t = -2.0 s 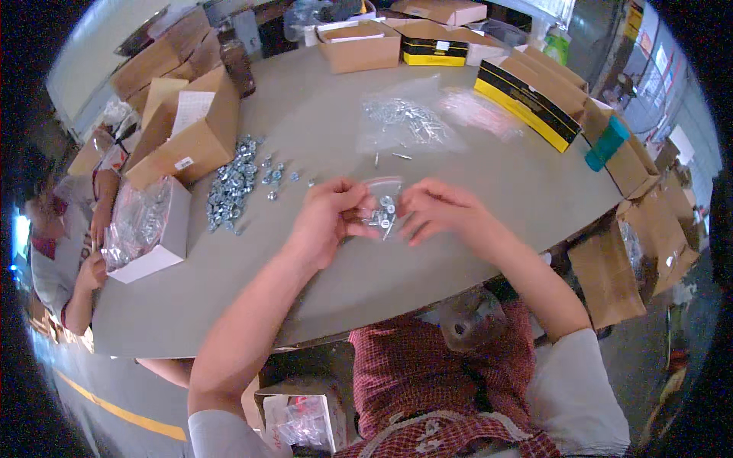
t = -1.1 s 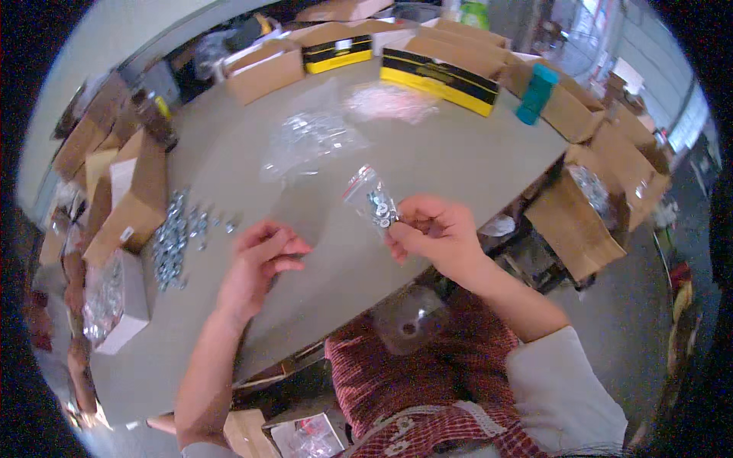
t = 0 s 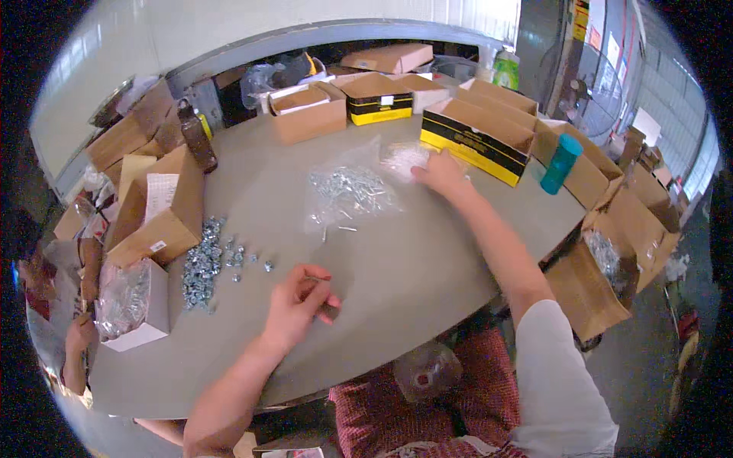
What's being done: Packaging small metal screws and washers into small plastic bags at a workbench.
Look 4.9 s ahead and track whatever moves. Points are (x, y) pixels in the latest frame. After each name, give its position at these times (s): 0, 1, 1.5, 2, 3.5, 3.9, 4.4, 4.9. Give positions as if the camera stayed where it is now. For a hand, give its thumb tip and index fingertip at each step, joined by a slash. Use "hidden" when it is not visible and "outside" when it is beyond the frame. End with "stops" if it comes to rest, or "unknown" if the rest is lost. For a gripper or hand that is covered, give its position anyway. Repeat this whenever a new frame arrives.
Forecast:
small clear zip bag with washers: hidden (334, 262) (312, 255) (320, 262) (314, 274) stops
left hand: (326, 285)/(329, 281) (323, 270)/(316, 255) (296, 259)/(300, 260) (285, 256)/(276, 248) (315, 275)/(311, 282) (320, 277)/(320, 279) stops
right hand: (421, 170)/(431, 160) (335, 248)/(330, 245) (333, 256)/(332, 250) (335, 270)/(344, 271) (323, 290)/(324, 275) (331, 279)/(332, 272) (326, 282)/(319, 269) (330, 281)/(323, 268)

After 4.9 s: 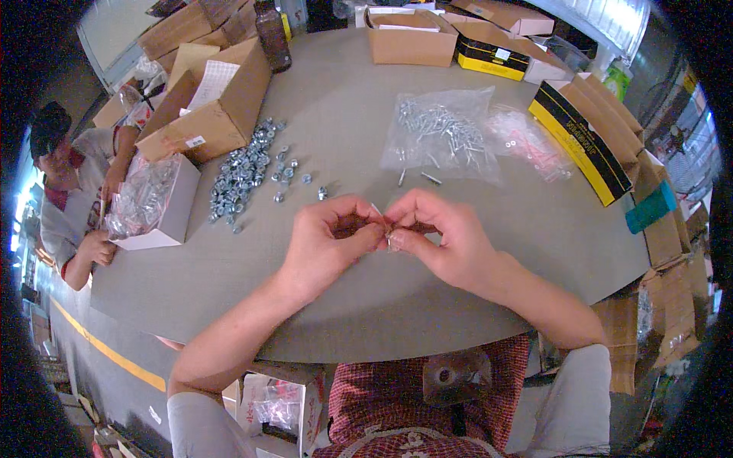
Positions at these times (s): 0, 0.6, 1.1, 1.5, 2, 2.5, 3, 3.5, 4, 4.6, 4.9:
small clear zip bag with washers: (386, 229) (385, 224) (391, 221) (383, 222) (382, 228) (377, 233) (385, 226) (395, 234) (393, 226) (378, 230) (378, 200)
left hand: (381, 229)/(380, 226) (379, 229)/(381, 222) (375, 225)/(374, 219) (375, 222)/(374, 217) (375, 231)/(371, 230) (385, 226)/(380, 227) (383, 228)/(383, 223) (382, 233)/(387, 230) (381, 236)/(377, 237) (366, 217)/(366, 229) (358, 188)/(366, 200)
right hand: (397, 240)/(394, 222) (401, 236)/(390, 215) (406, 248)/(385, 211) (393, 241)/(386, 211) (394, 245)/(385, 213) (394, 237)/(382, 211) (399, 234)/(389, 211) (393, 246)/(385, 213) (399, 250)/(406, 239) (419, 244)/(401, 231) (423, 232)/(405, 222)

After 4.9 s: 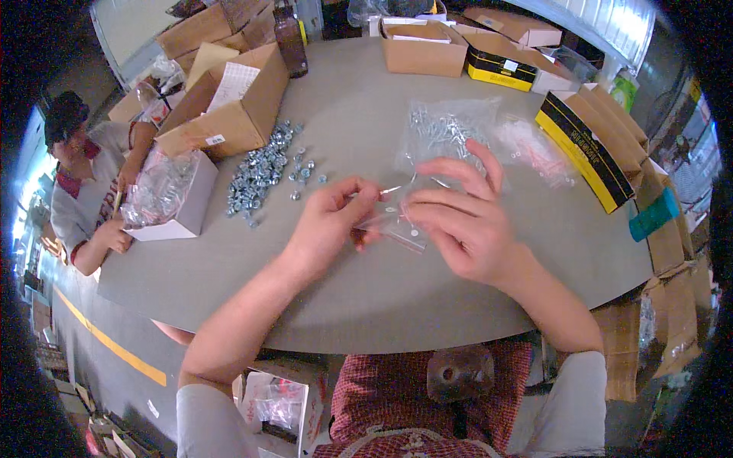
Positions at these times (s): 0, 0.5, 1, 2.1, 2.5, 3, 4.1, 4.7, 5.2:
small clear zip bag with washers: (389, 199) (392, 158) (415, 229) (417, 235) (415, 236) (393, 225) (392, 234) stops
handful of silver metal nuts: (304, 174) (304, 174) (304, 174) (307, 192) (347, 176) (388, 223) (382, 237) hidden hidden
bunch of small silver screws: hidden hidden hidden hidden hidden hidden (469, 158) (432, 179) (439, 184)
left hand: (372, 188)/(379, 200) (370, 183)/(353, 154) (421, 263)/(417, 253) (430, 276)/(427, 263) (429, 262)/(421, 251) (421, 245)/(407, 237) (415, 242)/(400, 237) (415, 244)/(400, 238) (418, 248)/(403, 241)
right hand: (430, 230)/(414, 220) (435, 219)/(413, 188) (358, 206)/(347, 176) (320, 205)/(302, 188) (356, 194)/(344, 181) (436, 182)/(427, 176) (479, 163)/(483, 157) (433, 186)/(447, 182) (445, 193)/(452, 187)

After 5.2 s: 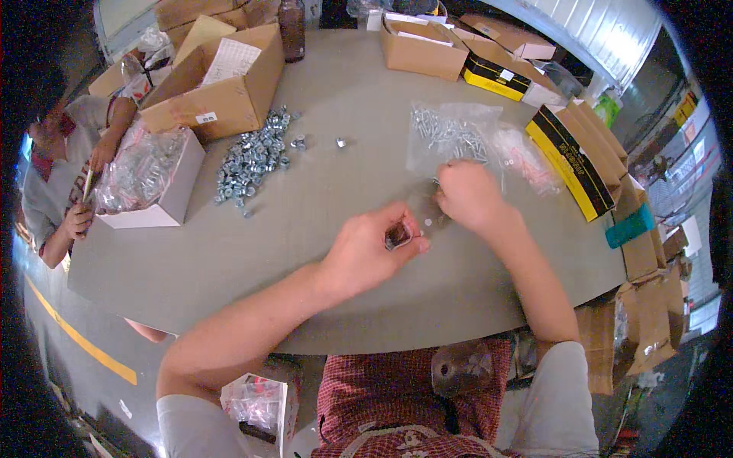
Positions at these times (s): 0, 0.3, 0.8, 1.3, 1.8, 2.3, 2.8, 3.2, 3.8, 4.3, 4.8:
small clear zip bag with washers: (399, 235) (396, 234) (396, 232) (394, 232) (391, 224) (396, 228) (405, 227) (568, 254) hidden hidden hidden
small clear zip bag with washers: (429, 214) (429, 214) (429, 214) (429, 214) (429, 214) (429, 214) (421, 232) (414, 246) (373, 215) (334, 165) (358, 173)
handful of silver metal nuts: hidden hidden hidden hidden hidden (390, 242) (401, 239) (562, 259) hidden hidden hidden
left hand: (424, 246)/(408, 238) (423, 247)/(406, 238) (423, 246)/(409, 239) (421, 246)/(408, 236) (410, 236)/(408, 218) (388, 203)/(388, 205) (392, 205)/(389, 209) (396, 243)/(411, 229) (368, 188)/(372, 191) (332, 152)/(336, 156) (391, 195)/(384, 211)
right hand: (442, 193)/(448, 187) (449, 190)/(458, 186) (455, 170)/(452, 162) (452, 184)/(452, 175) (412, 224)/(408, 216) (408, 211)/(408, 200) (418, 226)/(423, 228) (593, 266)/(583, 271) (477, 203)/(474, 177) (356, 154)/(356, 136) (386, 216)/(390, 207)

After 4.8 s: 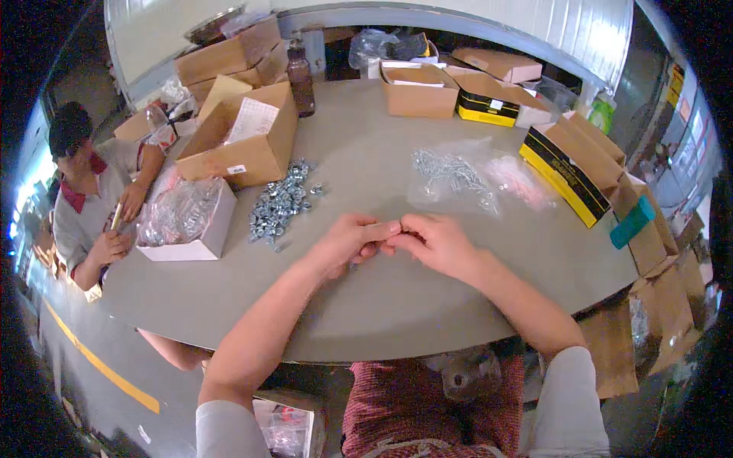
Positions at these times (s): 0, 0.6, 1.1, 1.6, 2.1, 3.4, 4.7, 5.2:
small clear zip bag with washers: (369, 211) (394, 217) (382, 221) (398, 235) (390, 238) (407, 244) (401, 237) (395, 230)
left hand: (397, 226)/(393, 241) (367, 200)/(366, 224) (397, 221)/(393, 224) (382, 226)/(380, 222) (373, 215)/(370, 209) (401, 229)/(399, 247) (396, 234)/(393, 249) (390, 234)/(386, 237)
right hand: (394, 245)/(398, 237) (397, 226)/(395, 218) (390, 229)/(389, 219) (411, 224)/(411, 220) (400, 243)/(410, 249) (408, 239)/(408, 250) (401, 237)/(400, 237) (398, 243)/(400, 230)

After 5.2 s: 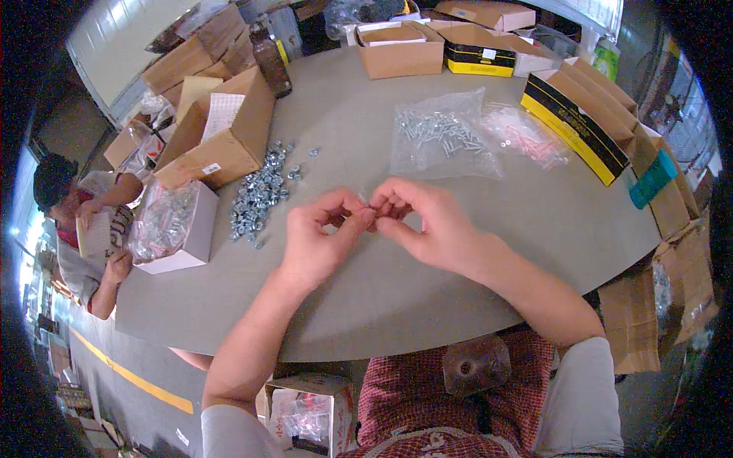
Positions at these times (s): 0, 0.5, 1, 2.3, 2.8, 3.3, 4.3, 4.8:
small clear zip bag with washers: (372, 211) (376, 208) (371, 215) (378, 223) (383, 222) (363, 210) hidden hidden
left hand: (369, 215)/(366, 220) (370, 213)/(369, 214) (366, 215)/(361, 215) (367, 221)/(367, 217) (374, 229)/(365, 230) (348, 189)/(353, 197) (377, 227)/(370, 203) (410, 251)/(412, 244)
right hand: (379, 225)/(379, 210) (383, 221)/(383, 204) (378, 229)/(378, 207) (384, 225)/(385, 217) (389, 229)/(392, 214) (394, 229)/(391, 219) (383, 241)/(370, 226) (320, 173)/(304, 165)

